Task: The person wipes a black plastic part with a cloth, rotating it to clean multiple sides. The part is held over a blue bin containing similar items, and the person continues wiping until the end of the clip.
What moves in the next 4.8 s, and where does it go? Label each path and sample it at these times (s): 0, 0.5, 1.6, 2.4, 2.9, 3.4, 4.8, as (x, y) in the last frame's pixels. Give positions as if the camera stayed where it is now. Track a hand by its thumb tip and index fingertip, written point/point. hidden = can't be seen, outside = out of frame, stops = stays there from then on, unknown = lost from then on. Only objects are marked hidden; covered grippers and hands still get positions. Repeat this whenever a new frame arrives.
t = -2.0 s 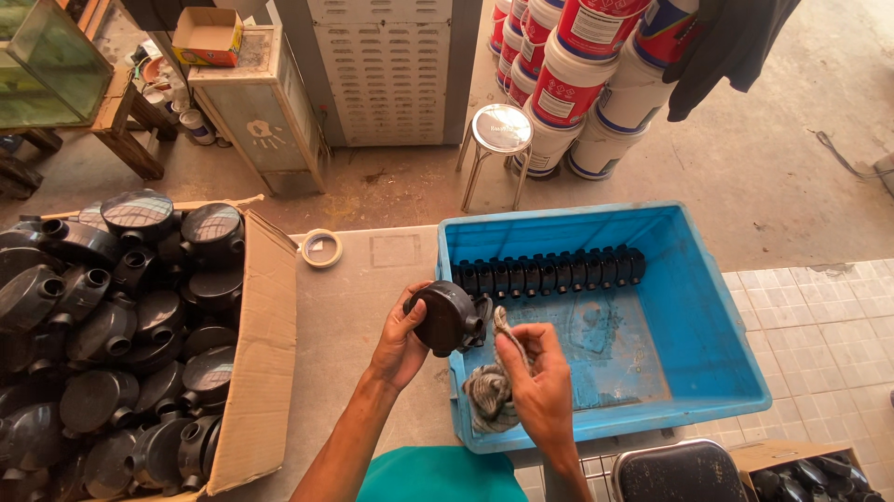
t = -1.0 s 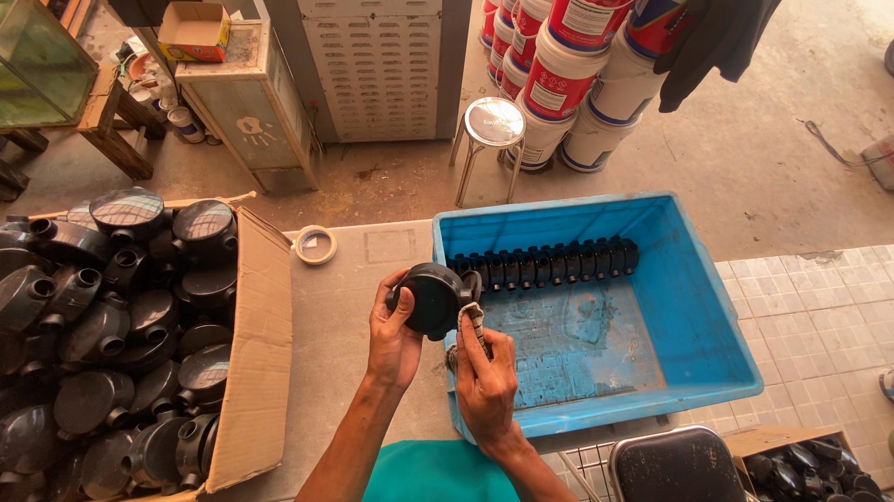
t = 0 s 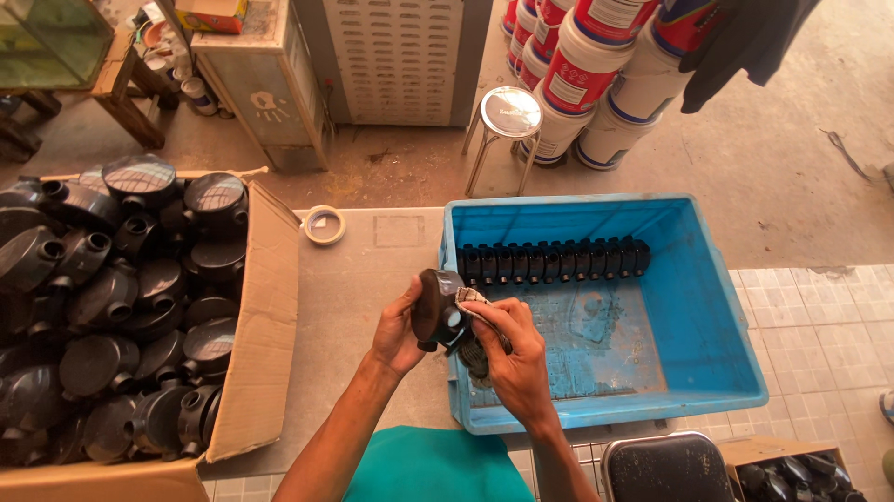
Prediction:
round black plastic junction box with lid: (440, 310) (445, 312) (448, 300) (445, 294) stops
left hand: (419, 284)/(450, 286) (427, 285)/(452, 292) (417, 284)/(449, 279) (415, 282)/(445, 277) (402, 278)/(433, 269) (400, 281)/(427, 269) (415, 292)/(443, 283)
right hand: (478, 329)/(466, 311) (471, 333)/(462, 305) (460, 339)/(464, 319) (450, 350)/(451, 329) (455, 355)/(456, 334) (460, 342)/(472, 311) (465, 344)/(461, 320)

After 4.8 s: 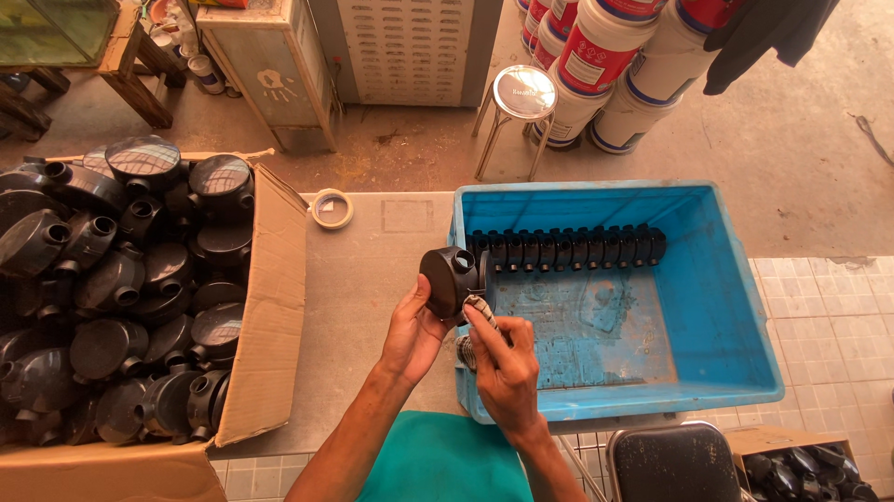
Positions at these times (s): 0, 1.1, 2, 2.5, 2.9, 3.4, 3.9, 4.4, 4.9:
round black plastic junction box with lid: (451, 282) (477, 287) (455, 284) (458, 284) (451, 283) (452, 284) (447, 282) (453, 288) (459, 296)
checked cloth rag: (471, 335) (499, 324) (480, 332) (478, 328) (468, 336) (469, 335) (468, 338) (466, 340) (474, 348)
left hand: (424, 283)/(453, 273) (460, 301)/(470, 281) (440, 278)/(442, 274) (458, 295)/(441, 277) (456, 299)/(431, 278) (464, 307)/(433, 284) (429, 282)/(426, 285) (428, 280)/(449, 280) (436, 287)/(467, 281)
right hand: (475, 338)/(472, 314) (475, 317)/(498, 295) (464, 342)/(470, 320) (471, 338)/(479, 313) (465, 334)/(477, 303) (468, 333)/(479, 299) (465, 338)/(462, 313) (467, 342)/(471, 312) (485, 330)/(484, 309)

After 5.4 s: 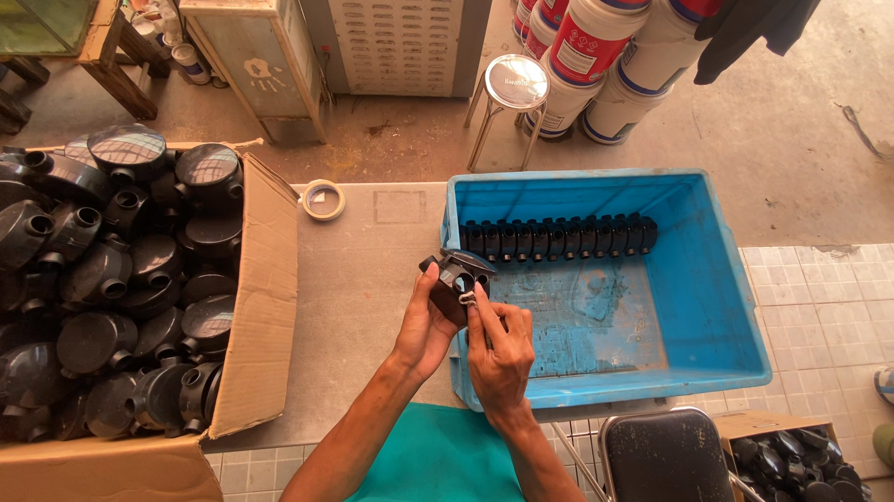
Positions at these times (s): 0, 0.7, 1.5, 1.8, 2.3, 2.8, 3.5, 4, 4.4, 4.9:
round black plastic junction box with lid: (457, 286) (457, 289) (466, 291) (467, 296) (472, 315) (474, 286) (459, 274) (464, 270) (457, 267) (477, 298)
checked cloth rag: (469, 312) (469, 357) (483, 357) (504, 338) (518, 341) (497, 326) (480, 318) (468, 326) (479, 347) (490, 357)
left hand: (435, 274)/(450, 282) (429, 267)/(475, 285) (443, 294)/(461, 288) (444, 299)/(463, 298) (455, 305)/(473, 318) (448, 292)/(473, 297) (447, 286)/(448, 277) (452, 288)/(450, 278) (443, 287)/(440, 274) (423, 288)/(469, 280)
right hand: (474, 315)/(480, 292) (468, 333)/(467, 309) (497, 310)/(482, 299) (498, 303)/(498, 291) (500, 313)/(483, 317) (496, 292)/(489, 274) (490, 306)/(492, 285) (484, 316)/(485, 292) (504, 330)/(521, 301) (523, 298)/(507, 287)

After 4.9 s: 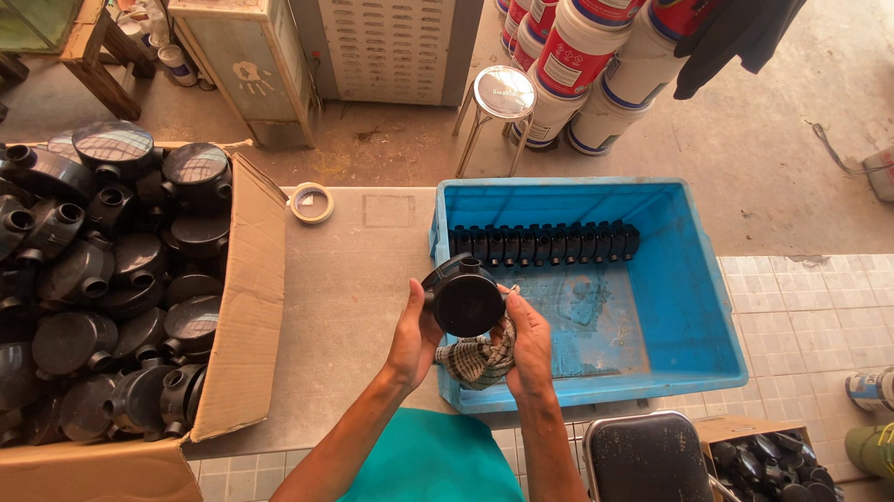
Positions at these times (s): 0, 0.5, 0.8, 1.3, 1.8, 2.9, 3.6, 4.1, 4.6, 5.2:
round black plastic junction box with lid: (465, 298) (461, 299) (460, 294) (454, 281) (468, 243) (479, 274) (475, 271) (481, 273) stops
checked cloth rag: (478, 357) (478, 359) (481, 359) (502, 343) (493, 268) (478, 274) (480, 307) (471, 284) (481, 338) (482, 346)
left hand: (412, 289)/(457, 281) (428, 284)/(469, 262) (426, 279)/(469, 256) (420, 263)/(463, 245) (436, 221)/(483, 201) (454, 259)/(496, 247) (440, 258)/(484, 236) (456, 259)/(496, 241) (453, 262)/(495, 252) (455, 260)/(498, 251)
right hand: (511, 299)/(495, 289) (493, 298)/(487, 288) (519, 300)/(519, 299) (523, 325)/(548, 307) (495, 263)/(498, 248) (481, 294)/(483, 271) (477, 304)/(475, 288) (471, 302)/(465, 285) (480, 298)/(484, 271) (483, 297)/(487, 272)

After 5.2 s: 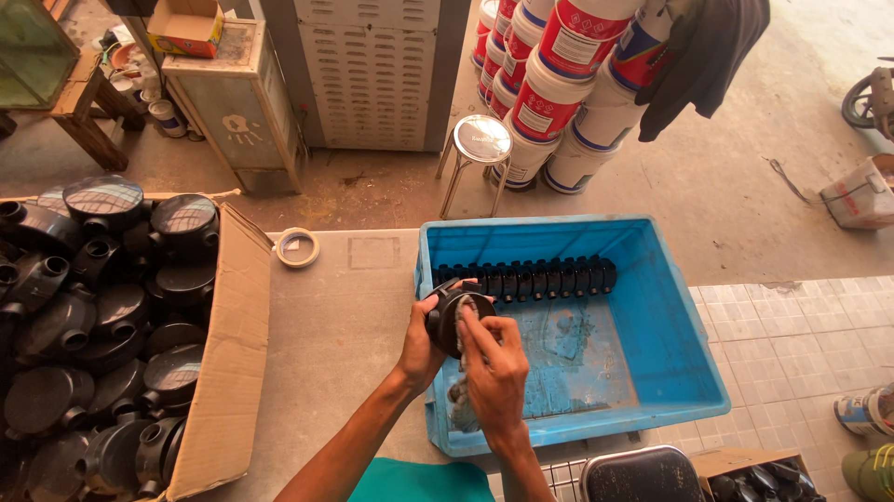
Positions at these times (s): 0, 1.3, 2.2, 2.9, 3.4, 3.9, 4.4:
round black plastic junction box with lid: (458, 319) (455, 323) (449, 308) (442, 327) (448, 336) (442, 337) (443, 319)
checked cloth rag: (464, 386) (470, 378) (449, 377) (455, 386) (468, 386) (467, 382) (457, 359)
left hand: (435, 302)/(477, 291) (436, 308)/(474, 297) (432, 304)/(455, 285) (410, 311)/(458, 293) (425, 327)/(470, 300) (416, 324)/(460, 300) (408, 308)/(458, 300)
right hand: (463, 336)/(466, 312) (468, 334)/(473, 308) (448, 349)/(449, 335) (467, 364)/(479, 346) (477, 340)/(487, 322) (470, 340)/(477, 324) (451, 369)/(463, 354)

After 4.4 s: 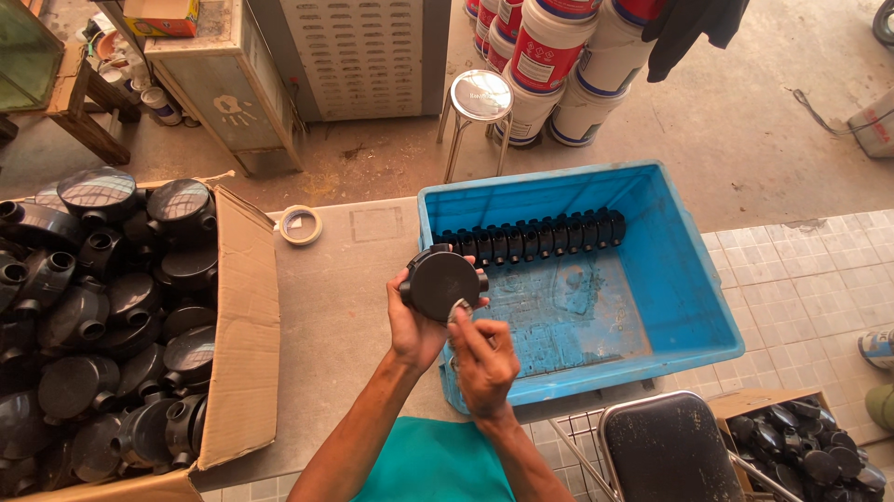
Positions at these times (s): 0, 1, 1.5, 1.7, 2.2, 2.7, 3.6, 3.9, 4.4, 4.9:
round black plastic junction box with lid: (443, 283) (448, 290) (440, 296) (437, 284) (438, 289) (449, 309) (462, 328) (456, 333) (446, 334) (444, 320)
checked cloth rag: (460, 321) (459, 342) (470, 348) (462, 348) (468, 343) (477, 382) (476, 384) (476, 380) stops
left hand: (406, 275)/(457, 263) (423, 289)/(446, 261) (408, 274)/(449, 264) (402, 273)/(449, 255) (400, 278)/(443, 268) (419, 291)/(464, 285) (427, 312)/(470, 299) (418, 318)/(465, 307) (406, 319)/(457, 311) (423, 322)/(444, 293)
right hand: (454, 332)/(464, 316) (459, 317)/(464, 301) (475, 314)/(482, 298) (468, 318)/(477, 300) (481, 315)/(486, 299) (483, 359)/(480, 350) (488, 366)/(482, 372) (494, 364)/(486, 370) (495, 365)/(492, 366) (489, 349)/(488, 341)

